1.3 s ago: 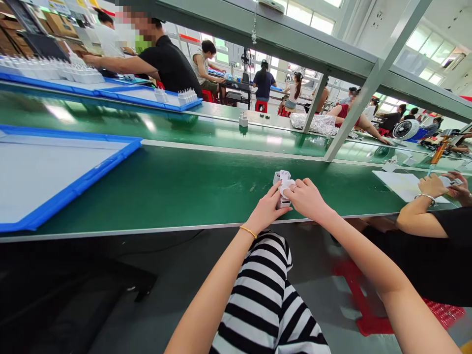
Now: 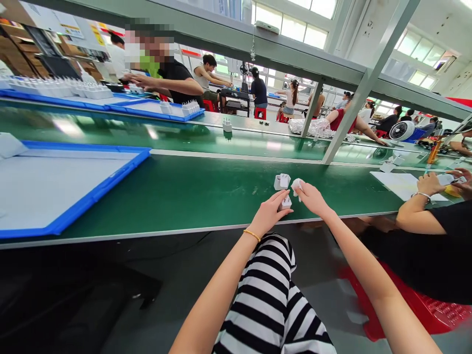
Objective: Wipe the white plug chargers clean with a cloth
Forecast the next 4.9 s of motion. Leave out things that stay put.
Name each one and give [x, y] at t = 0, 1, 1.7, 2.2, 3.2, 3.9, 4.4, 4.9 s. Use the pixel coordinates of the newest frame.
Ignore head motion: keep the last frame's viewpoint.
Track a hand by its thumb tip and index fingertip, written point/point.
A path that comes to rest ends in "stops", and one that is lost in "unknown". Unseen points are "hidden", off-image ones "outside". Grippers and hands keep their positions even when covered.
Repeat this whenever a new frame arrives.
white plug charger: [286, 201] [244, 188] stops
white plug charger: [282, 182] [280, 182] [268, 200] [267, 200] [268, 202] [269, 205] stops
small white cloth: [297, 186] [288, 171] [277, 188] [275, 188] [270, 188] [271, 192] stops
left hand: [290, 210]/[291, 191] [274, 201]/[271, 207] [277, 208]/[270, 181] [279, 210]/[267, 181] [275, 209]/[273, 191] [277, 210]/[275, 197] stops
right hand: [294, 187]/[296, 194] [282, 175]/[288, 176] [277, 195]/[280, 198] [268, 191]/[279, 200] [271, 198]/[270, 199] [276, 201]/[274, 203] stops

